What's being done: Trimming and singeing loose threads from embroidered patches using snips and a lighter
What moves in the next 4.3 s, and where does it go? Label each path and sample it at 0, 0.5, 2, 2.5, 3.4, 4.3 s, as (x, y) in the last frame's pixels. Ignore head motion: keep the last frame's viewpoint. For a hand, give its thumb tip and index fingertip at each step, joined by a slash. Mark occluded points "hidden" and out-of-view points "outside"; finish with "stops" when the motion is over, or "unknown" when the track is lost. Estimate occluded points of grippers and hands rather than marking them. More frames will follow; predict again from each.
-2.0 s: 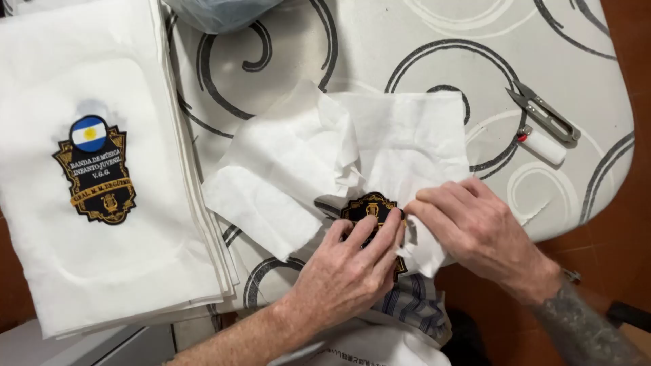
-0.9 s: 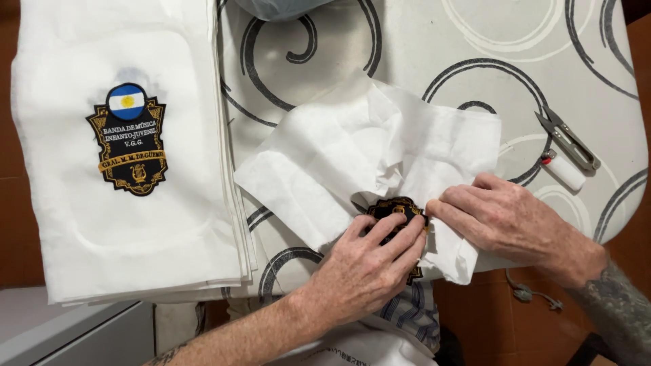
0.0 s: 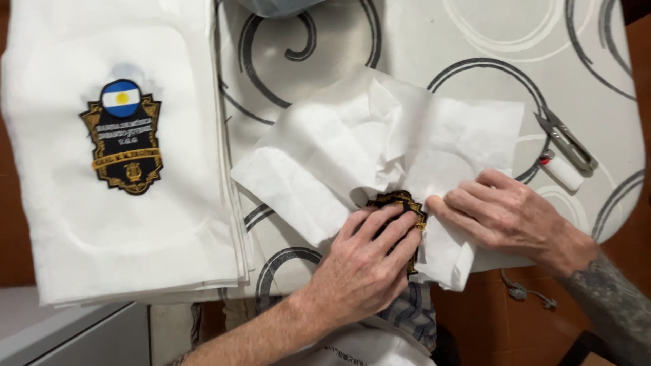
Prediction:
black and gold embroidered patch: (397, 211) (403, 221) (389, 288) (396, 289) (416, 271) (375, 254)
torn white backing sheet: (380, 159) (377, 161) (421, 178) (431, 162) (403, 158) outside
left hand: (407, 259)/(417, 231) (410, 261)/(411, 217) (425, 246)/(425, 238) (419, 248)/(414, 230) (444, 234)/(442, 219) (389, 238)/(388, 217)
right hand: (450, 203)/(433, 196) (450, 209)/(424, 201) (447, 236)/(437, 225) (492, 249)/(488, 194) (453, 219)/(446, 222) outside

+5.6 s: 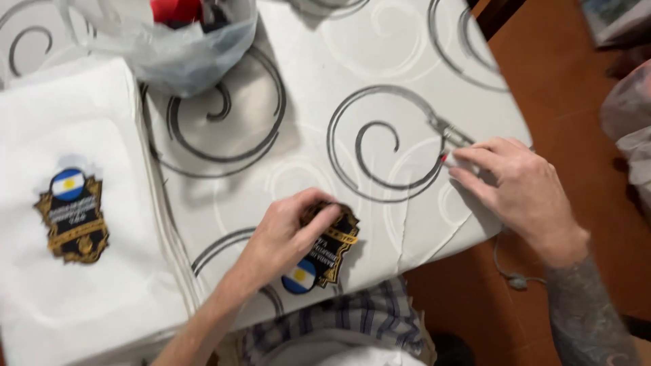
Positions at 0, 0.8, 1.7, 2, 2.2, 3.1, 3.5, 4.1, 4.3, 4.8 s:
black and gold embroidered patch: (323, 247) (323, 286) (300, 235) (293, 227) (293, 227) (298, 226) (297, 228) (295, 232) (285, 233) (289, 234)
white lighter with red button: (463, 165) (397, 258) (368, 242) (375, 232) (367, 243) (348, 248) (359, 239) (366, 239) (359, 240) (335, 241)
left hand: (337, 210)/(339, 212) (355, 245)/(344, 251) (312, 243)/(315, 254) (308, 237)/(313, 249) (305, 237)/(310, 245) (313, 234)/(310, 219) (315, 240)/(308, 225) (292, 245)/(311, 237) (282, 243)/(300, 231) (283, 242)/(302, 215)
right hand: (454, 175)/(456, 151) (363, 253)/(357, 257) (378, 247)/(364, 219) (384, 231)/(358, 234) (378, 234)/(361, 232) (345, 253)/(366, 254) (354, 250)/(373, 250) (360, 235)/(379, 250) (353, 235)/(367, 243) (335, 247)/(345, 252)

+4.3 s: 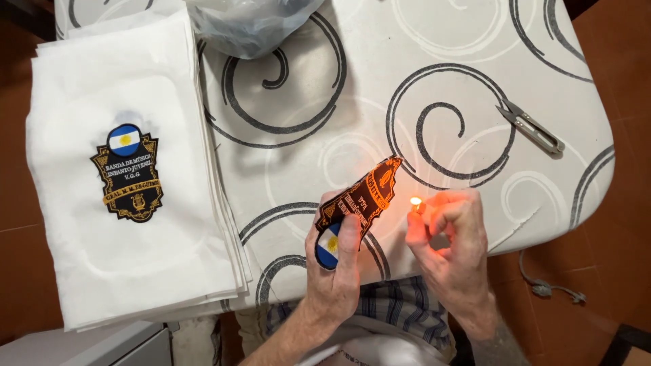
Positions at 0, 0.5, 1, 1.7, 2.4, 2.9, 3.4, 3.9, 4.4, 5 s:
black and gold embroidered patch: (355, 208) (361, 210) (354, 203) (357, 199) (360, 202) (368, 201) (364, 192) (368, 194) (369, 193) (376, 206)
white lighter with red button: (432, 224) (404, 223) (429, 215) (414, 241) (440, 228) (452, 262) (449, 241) (427, 238) (431, 240) (437, 244)
left hand: (355, 217)/(368, 208) (358, 217)/(373, 191) (340, 218)/(347, 209) (371, 217)/(367, 205) (372, 214)/(370, 213) (386, 218)/(377, 198) (376, 208)/(372, 203) (379, 209)/(377, 198) (379, 208)/(381, 198) (385, 218)/(375, 213)
right hand: (415, 219)/(431, 229) (393, 229)/(407, 236) (413, 220)/(433, 227) (400, 242)/(423, 253) (423, 233)/(447, 237) (409, 247)/(417, 243) (429, 239)/(452, 239) (412, 244)/(437, 254) (415, 244)/(443, 255) (417, 237)/(440, 258)

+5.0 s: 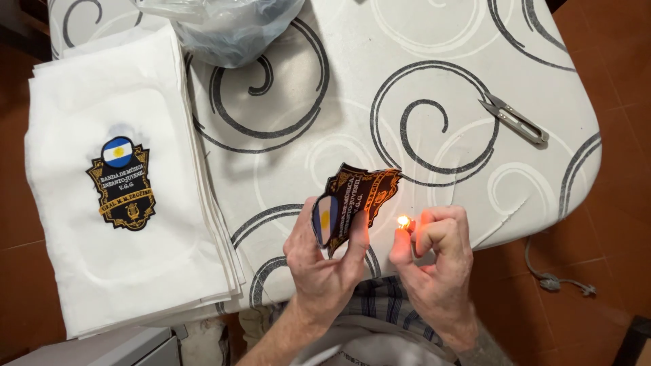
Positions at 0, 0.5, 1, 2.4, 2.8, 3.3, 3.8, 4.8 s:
black and gold embroidered patch: (352, 201) (352, 203) (345, 197) (348, 188) (353, 188) (357, 189) (350, 181) (365, 182)
white lighter with red button: (416, 236) (396, 226) (405, 230) (417, 238) (400, 243) (426, 252) (417, 247) (402, 238)
left hand: (362, 213)/(351, 208) (361, 214)/(353, 212) (354, 214)/(351, 218) (349, 203)/(355, 202) (355, 201)/(360, 209) (358, 203)/(366, 202) (360, 211)/(351, 180) (363, 207)/(362, 193)
right hand: (397, 230)/(419, 250) (384, 229)/(402, 239) (386, 237)/(409, 244) (401, 234)/(426, 253) (388, 245)/(411, 260) (383, 240)/(388, 225) (424, 232)/(415, 213) (388, 243)/(415, 249)

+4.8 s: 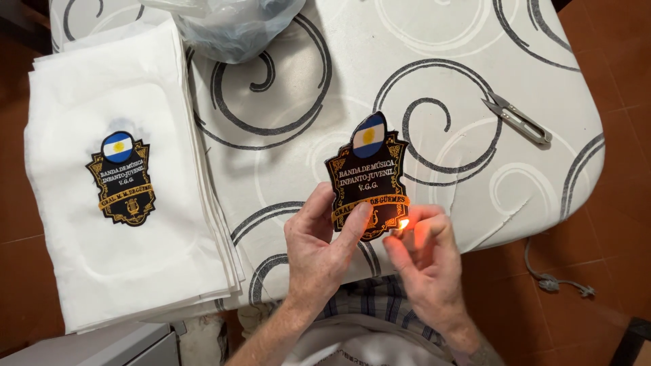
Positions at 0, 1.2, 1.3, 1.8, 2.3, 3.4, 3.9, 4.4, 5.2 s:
black and gold embroidered patch: (368, 180) (369, 193) (372, 195) (380, 195) (374, 195) (383, 203) (379, 204) stops
white lighter with red button: (404, 237) (426, 237) (447, 248) (437, 259) (422, 248) (405, 242) (432, 231) (435, 232) (443, 218)
left hand: (366, 206)/(364, 191) (361, 209)/(366, 194) (362, 210)/(368, 197) (363, 208)/(368, 202) (360, 205)/(365, 203) (365, 210)/(357, 190) (363, 213)/(356, 191) (359, 211)/(360, 201) (357, 210)/(357, 213)
right hand: (390, 243)/(416, 248) (399, 250)/(424, 233) (407, 240)/(406, 234) (402, 242)/(399, 240) (400, 249)/(424, 252) (390, 246)/(421, 255) (412, 232)/(442, 245) (414, 231)/(448, 247) (423, 223)/(456, 235)

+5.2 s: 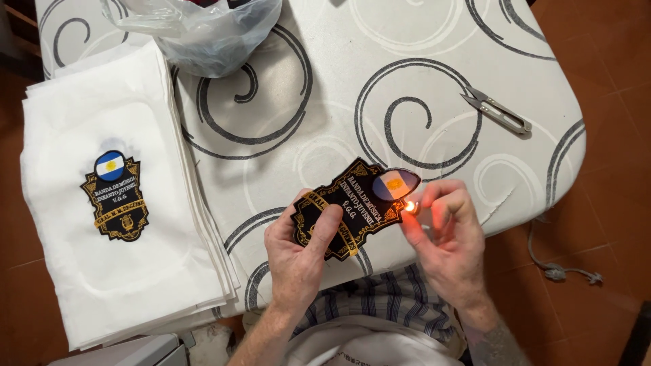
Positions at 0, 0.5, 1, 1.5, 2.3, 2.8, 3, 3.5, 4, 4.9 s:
black and gold embroidered patch: (353, 207) (354, 208) (357, 202) (340, 192) (336, 192) (340, 194) (340, 194) (344, 190) (346, 191) (353, 189)
white lighter with red button: (423, 215) (460, 223) (446, 237) (455, 214) (406, 219) (385, 221) (387, 220) (391, 248) (425, 234) (370, 231)
left hand: (335, 212)/(337, 214) (338, 208)/(340, 215) (366, 223)/(369, 215) (351, 217)/(349, 215) (343, 215)/(341, 203) (341, 215)/(340, 205) (343, 215)/(340, 204) (338, 211)/(338, 193) (329, 208)/(337, 190) (328, 207)/(337, 230)
right hand: (405, 220)/(436, 230) (416, 218)/(426, 194) (417, 212)/(417, 230) (437, 219)/(452, 204) (392, 219)/(407, 214) (376, 225)/(388, 222) (376, 224)/(389, 220) (359, 245)/(365, 214) (404, 233)/(421, 221) (358, 237)/(374, 241)

